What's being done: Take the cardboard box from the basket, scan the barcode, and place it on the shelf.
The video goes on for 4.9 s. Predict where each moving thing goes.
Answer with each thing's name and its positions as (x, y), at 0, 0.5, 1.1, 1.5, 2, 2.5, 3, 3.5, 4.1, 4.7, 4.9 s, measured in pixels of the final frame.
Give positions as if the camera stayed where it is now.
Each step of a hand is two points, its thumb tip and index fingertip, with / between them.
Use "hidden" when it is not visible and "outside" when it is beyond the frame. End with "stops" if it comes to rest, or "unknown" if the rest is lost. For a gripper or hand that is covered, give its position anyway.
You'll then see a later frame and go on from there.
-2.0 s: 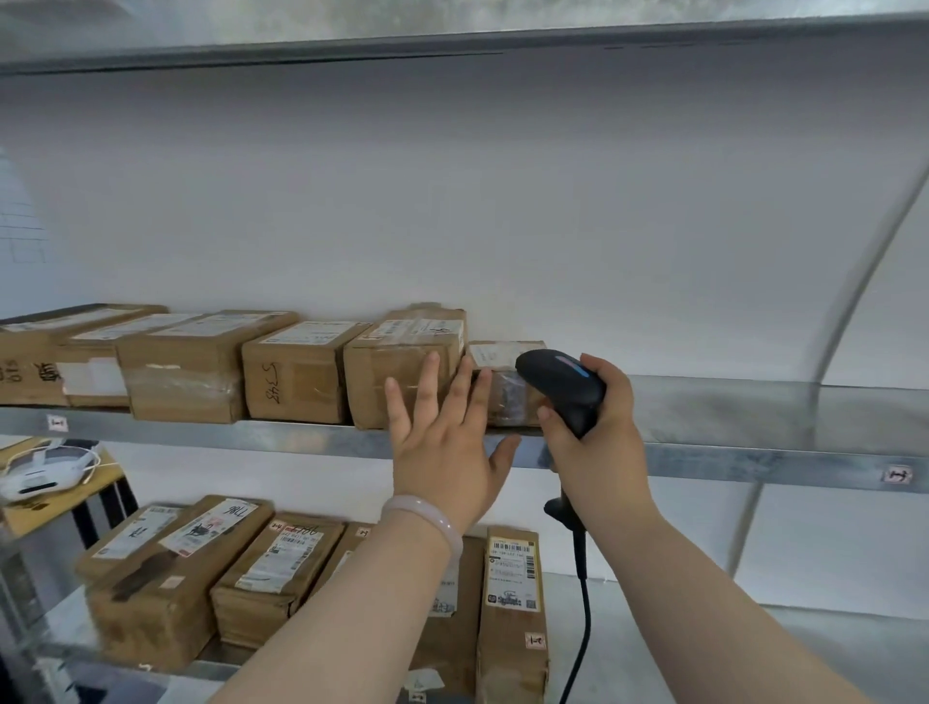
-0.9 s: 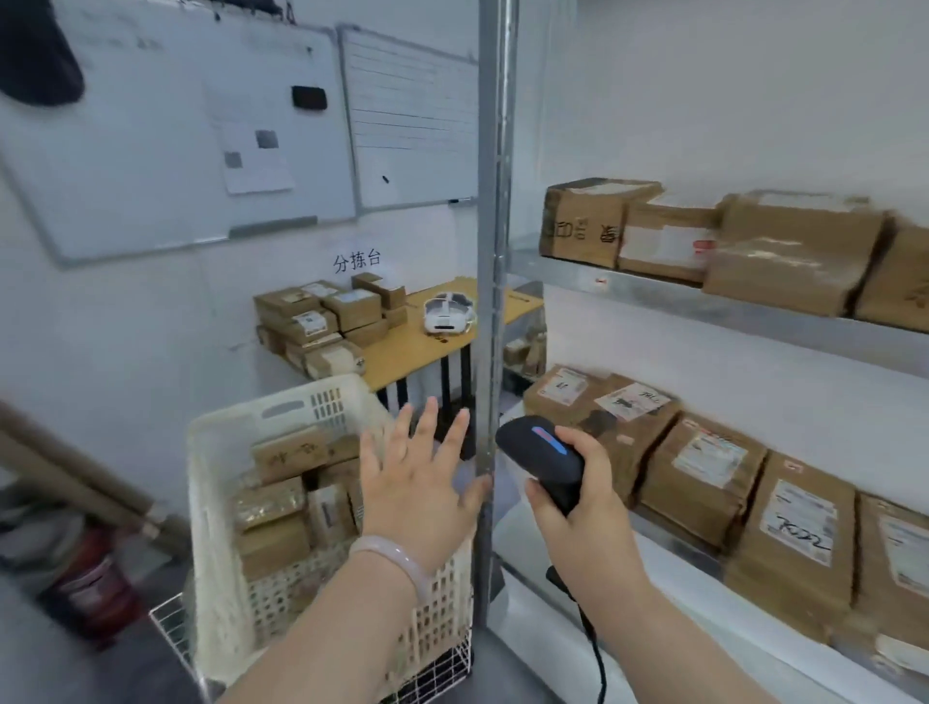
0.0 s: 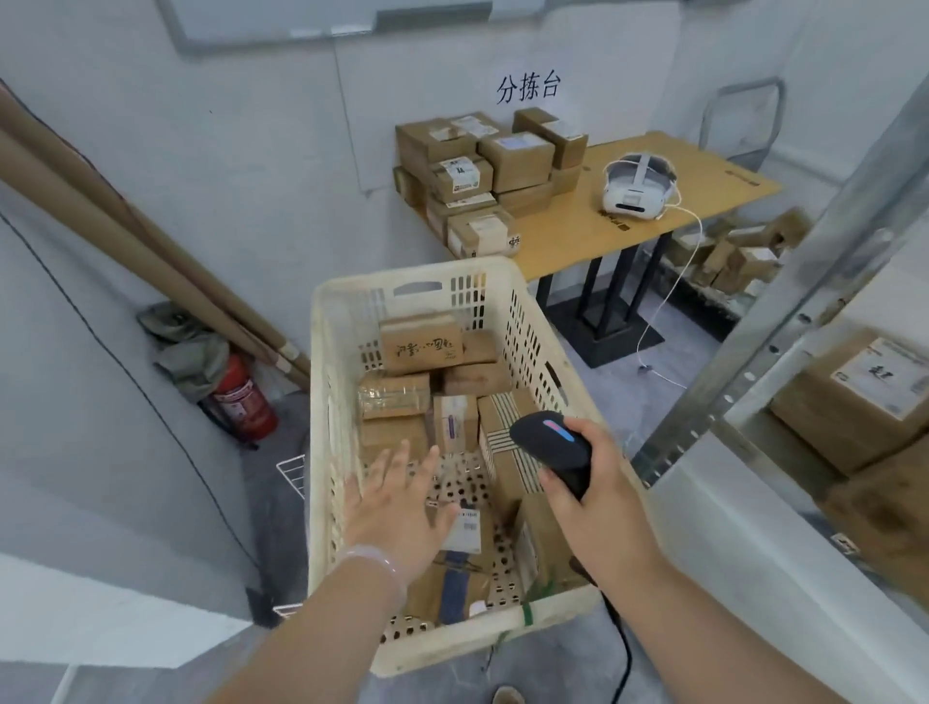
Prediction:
black barcode scanner: (557, 447) (519, 444) (515, 444) (541, 405) (658, 282) (729, 273) (790, 358) outside hidden hidden hidden
cardboard box with blue tape: (454, 563) (458, 557) (453, 544) (463, 451) (571, 284) (618, 266) (656, 294) (924, 453) hidden hidden hidden
left hand: (453, 493)/(432, 437) (454, 534)/(434, 492) (449, 538)/(431, 488) (462, 465)/(438, 393) (569, 314)/(541, 214) (615, 301)/(588, 184) (650, 331)/(632, 208) (912, 496)/(899, 318) unknown
right hand: (542, 473)/(559, 426) (510, 462)/(517, 420) (505, 460)/(513, 419) (525, 427)/(542, 378) (610, 320)/(680, 240) (660, 307)/(794, 217) (704, 382)/(858, 318) unknown

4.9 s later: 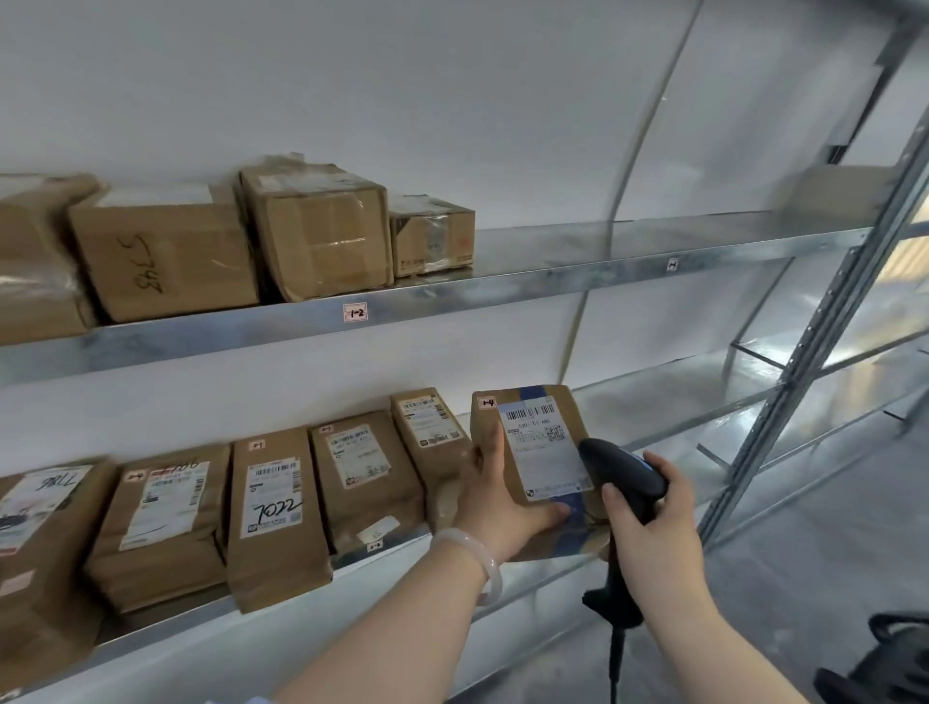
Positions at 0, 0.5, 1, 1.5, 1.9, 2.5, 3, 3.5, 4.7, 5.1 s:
black barcode scanner: (626, 478) (611, 418) (571, 410) (535, 416) (508, 405) outside outside outside outside outside
cardboard box with blue tape: (537, 469) (539, 428) (509, 429) (487, 434) (487, 434) hidden hidden hidden hidden hidden
left hand: (570, 505)/(497, 413) (577, 450)/(509, 382) (538, 437)/(491, 393) (491, 445)/(466, 394) (470, 443)/(432, 398) outside unknown
right hand: (603, 489)/(636, 457) (597, 425)/(618, 403) (565, 417)/(573, 395) (529, 425)/(534, 399) (503, 423)/(509, 385) outside outside outside outside outside

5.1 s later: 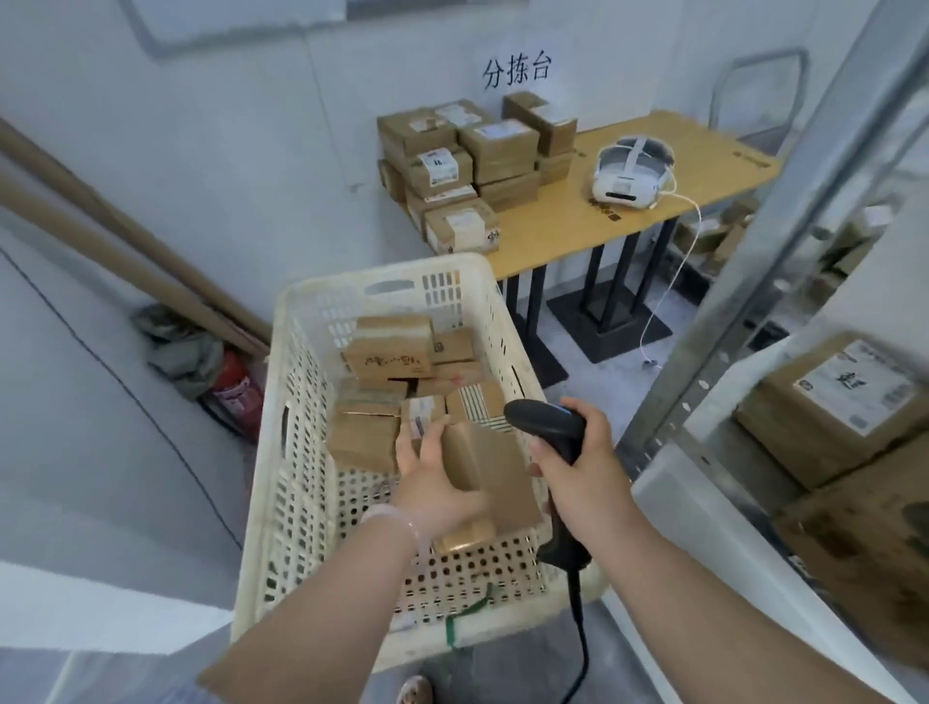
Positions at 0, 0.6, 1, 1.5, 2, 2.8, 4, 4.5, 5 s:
black barcode scanner: (552, 428) (526, 343) (516, 355) (559, 363) (533, 344) (547, 341) (654, 389) (805, 570) outside
plain cardboard box with white and blue label: (486, 482) (429, 392) (431, 355) (438, 343) (432, 339) (465, 331) (559, 340) (672, 467) outside
left hand: (488, 504)/(450, 415) (462, 479)/(463, 365) (481, 401)/(449, 329) (410, 342)/(401, 295) (475, 369)/(404, 299) (461, 363)/(451, 309) (520, 381)/(510, 292) (620, 512)/(651, 405) outside/(906, 551)
right hand: (532, 437)/(557, 397) (503, 348)/(549, 309) (492, 372)/(535, 324) (539, 364)/(586, 326) (508, 360)/(553, 319) (525, 351)/(568, 312) (625, 392)/(695, 361) (748, 567)/(874, 566) outside

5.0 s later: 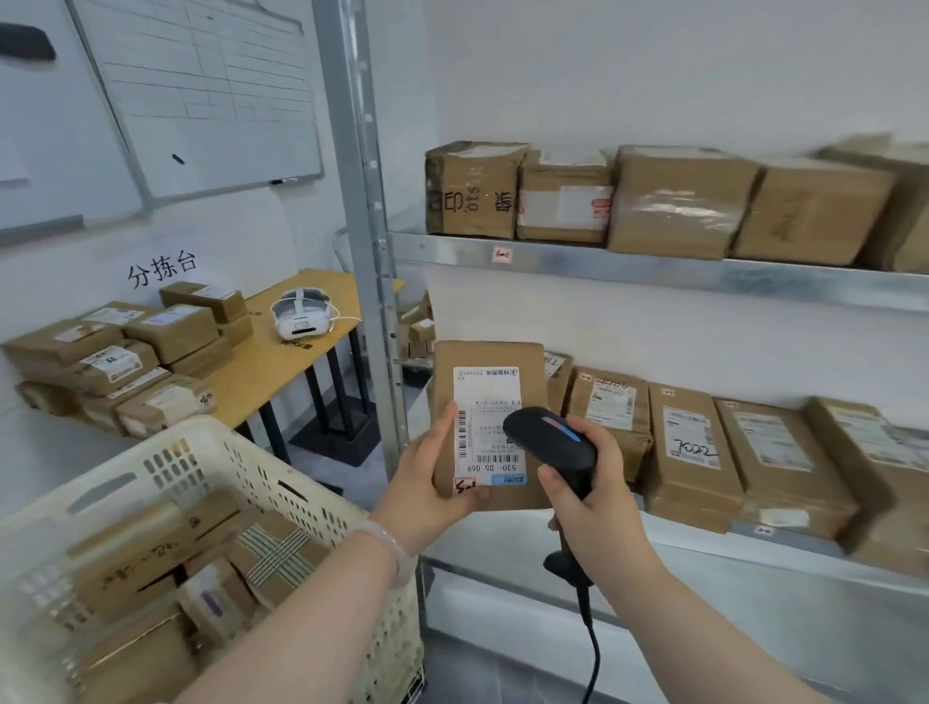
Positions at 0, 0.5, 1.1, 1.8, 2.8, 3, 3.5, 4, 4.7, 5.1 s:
black barcode scanner: (555, 446) (736, 503) (896, 565) outside outside outside outside outside outside (771, 458)
plain cardboard box with white and blue label: (491, 425) (668, 452) (778, 521) (841, 515) outside outside outside outside outside hidden
left hand: (488, 491)/(452, 398) (604, 511)/(606, 393) (682, 540)/(720, 430) (742, 531)/(774, 426) outside outside outside outside outside (648, 492)/(582, 421)
right hand: (540, 467)/(565, 420) (716, 539)/(748, 472) (867, 606)/(918, 535) outside outside outside outside outside outside (743, 489)/(797, 433)

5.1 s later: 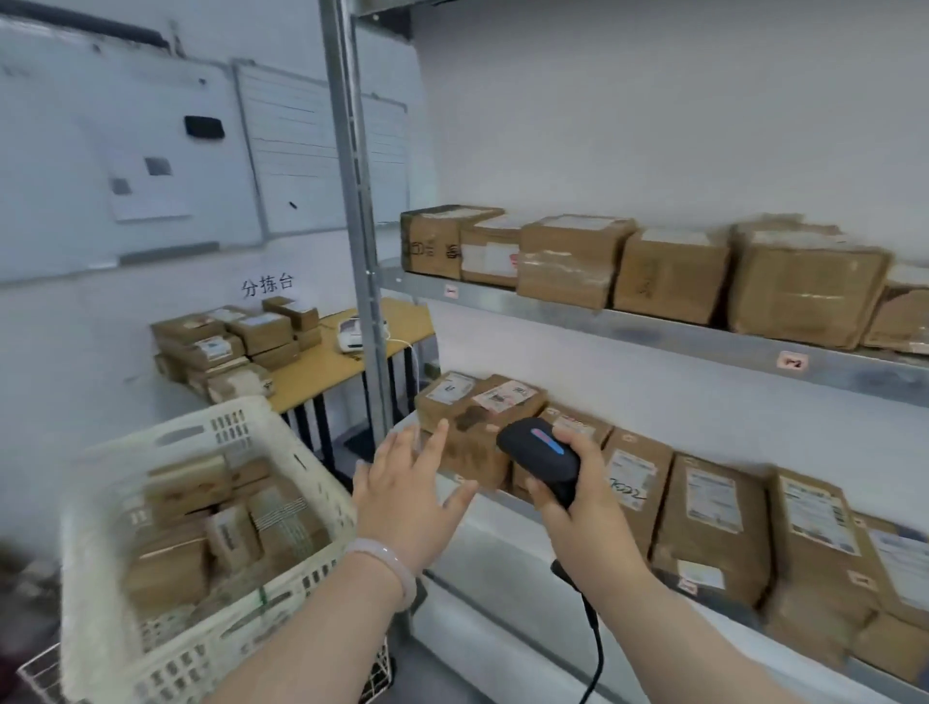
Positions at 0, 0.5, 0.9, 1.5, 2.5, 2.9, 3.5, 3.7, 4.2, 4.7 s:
black barcode scanner: (543, 454) (282, 477) (294, 450) (287, 442) (286, 435) (271, 387) (224, 369) (210, 373) (241, 391) (241, 375)
cardboard box with striped tape: (286, 520) (286, 520) (286, 520) (276, 501) (238, 464) (207, 388) (180, 385) (172, 388) (192, 399) (198, 395)
left hand: (470, 473)/(440, 413) (225, 526)/(199, 481) (245, 503)/(220, 474) (292, 511)/(263, 503) (266, 478)/(242, 461) (199, 411)/(181, 386) (201, 402)/(140, 383) (210, 410)/(154, 382) (202, 420)/(170, 394) (180, 412)/(171, 394)
right hand: (529, 479)/(553, 434) (278, 501)/(280, 459) (289, 467)/(293, 436) (283, 456)/(287, 430) (280, 444)/(287, 420) (265, 392)/(274, 372) (218, 379)/(230, 355) (206, 387)/(215, 359) (239, 397)/(246, 373) (236, 383)/(246, 357)

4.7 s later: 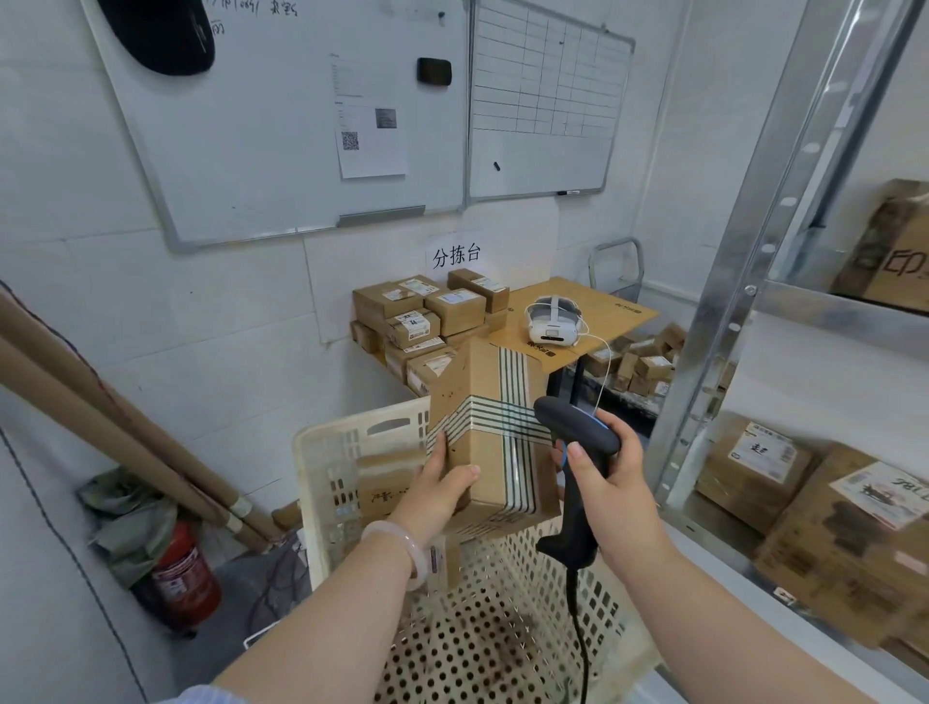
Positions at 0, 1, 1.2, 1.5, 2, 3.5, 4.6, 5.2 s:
black barcode scanner: (579, 433) (533, 412) (567, 426) (573, 431) (561, 445) (580, 442) (616, 446) (817, 543)
cardboard box with striped tape: (493, 435) (488, 472) (493, 446) (504, 437) (509, 438) (518, 424) (562, 443) (694, 495)
left hand: (481, 462)/(450, 421) (508, 449)/(471, 427) (477, 441)/(451, 417) (480, 476)/(457, 423) (486, 501)/(454, 421) (519, 475)/(477, 408) (560, 494)/(524, 426) (685, 557)/(651, 471)
right hand: (567, 440)/(592, 409) (523, 427)/(545, 389) (556, 432)/(581, 404) (562, 442)/(585, 408) (551, 471)/(570, 425) (564, 475)/(583, 423) (592, 468)/(629, 427) (769, 554)/(852, 521)

